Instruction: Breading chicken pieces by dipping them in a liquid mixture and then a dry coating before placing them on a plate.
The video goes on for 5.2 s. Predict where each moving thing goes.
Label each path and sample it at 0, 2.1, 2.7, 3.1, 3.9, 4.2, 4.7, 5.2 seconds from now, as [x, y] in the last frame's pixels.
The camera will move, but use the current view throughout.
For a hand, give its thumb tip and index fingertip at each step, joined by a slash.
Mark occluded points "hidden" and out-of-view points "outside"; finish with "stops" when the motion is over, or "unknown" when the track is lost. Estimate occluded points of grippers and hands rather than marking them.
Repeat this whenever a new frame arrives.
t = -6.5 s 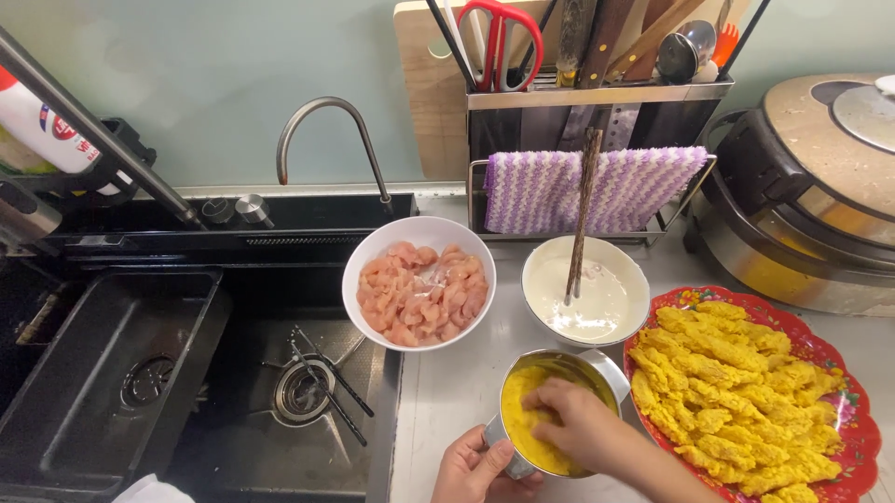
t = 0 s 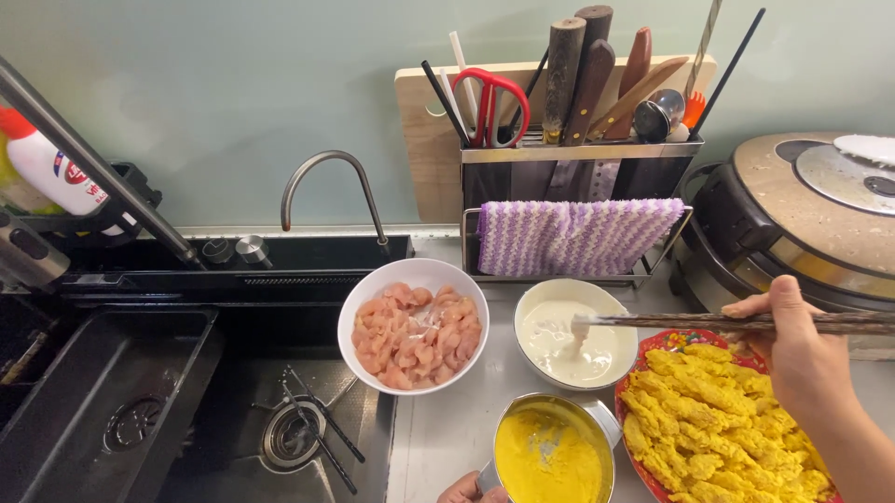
pair of dark wooden chopsticks: [734, 323] [766, 348] [762, 347] [769, 350] [771, 356] [770, 360] [719, 464] [598, 406]
chicken strip: [578, 334] [618, 330] [613, 323] [617, 327] [622, 332] [623, 344] [575, 459] [521, 465]
right hand: [778, 278]/[728, 317] [808, 312]/[760, 342] [838, 315]/[779, 350] [851, 316]/[785, 355] [860, 322]/[792, 359] [848, 325]/[787, 361] [680, 468]/[691, 486] [553, 398]/[602, 433]

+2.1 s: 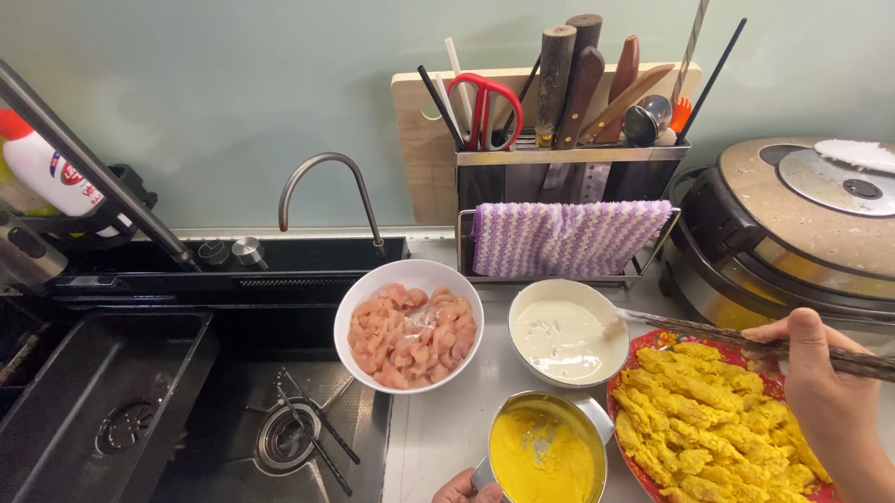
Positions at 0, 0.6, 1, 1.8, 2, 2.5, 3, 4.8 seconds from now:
pair of dark wooden chopsticks: [755, 344] [752, 343] [758, 346] [760, 351] [759, 356] [712, 456] [595, 399] [562, 269]
chicken strip: [613, 328] [608, 322] [612, 325] [617, 331] [618, 342] [572, 455] [520, 460] [558, 462]
right hand: [794, 308]/[750, 338] [823, 311]/[768, 345] [835, 311]/[774, 350] [843, 317]/[780, 354] [832, 320]/[776, 356] [674, 459]/[685, 478] [550, 392]/[599, 425] [562, 350]/[554, 399]

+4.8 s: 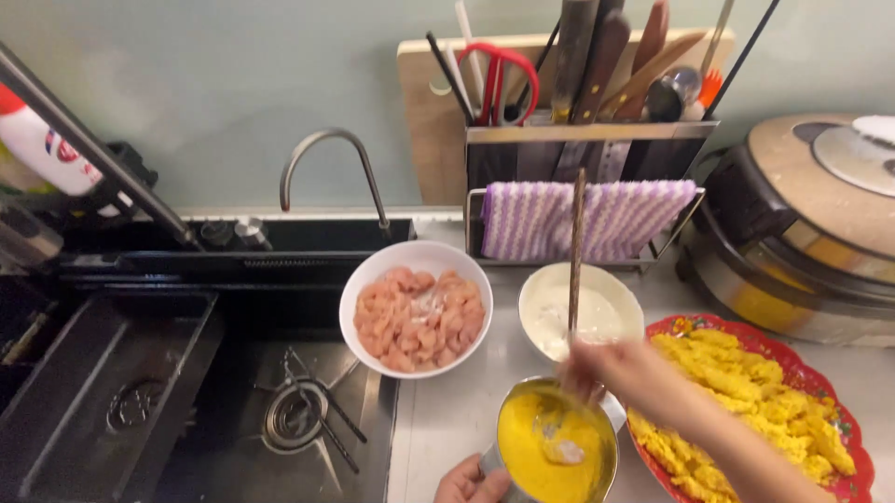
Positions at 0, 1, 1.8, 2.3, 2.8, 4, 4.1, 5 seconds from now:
chicken strip: [565, 451] [553, 468] [551, 447] [546, 446] [541, 443] [531, 436] [531, 430] [542, 427]
right hand: [573, 340]/[564, 390] [551, 469]/[544, 419] [543, 468]/[539, 409] [533, 473]/[530, 417] [536, 457]/[525, 422] [542, 437]/[528, 409] [536, 438]/[527, 408] [535, 418]/[528, 404]

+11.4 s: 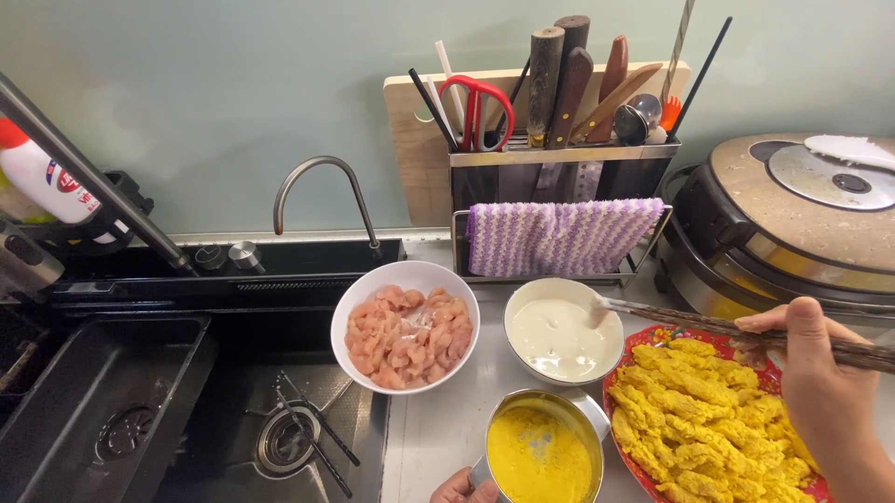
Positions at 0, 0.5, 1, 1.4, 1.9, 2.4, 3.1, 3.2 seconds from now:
pair of dark wooden chopsticks: [745, 331] [750, 340] [694, 422] [699, 445] [582, 281] [555, 270] stops
chicken strip: [596, 313] [598, 325] [545, 398] [543, 455] stops
right hand: [789, 298]/[740, 328] [795, 305]/[748, 332] [754, 400]/[717, 427] [727, 417]/[701, 439] [560, 228]/[575, 271] [554, 369]/[548, 399] [543, 479]/[532, 465] [541, 466]/[545, 434]

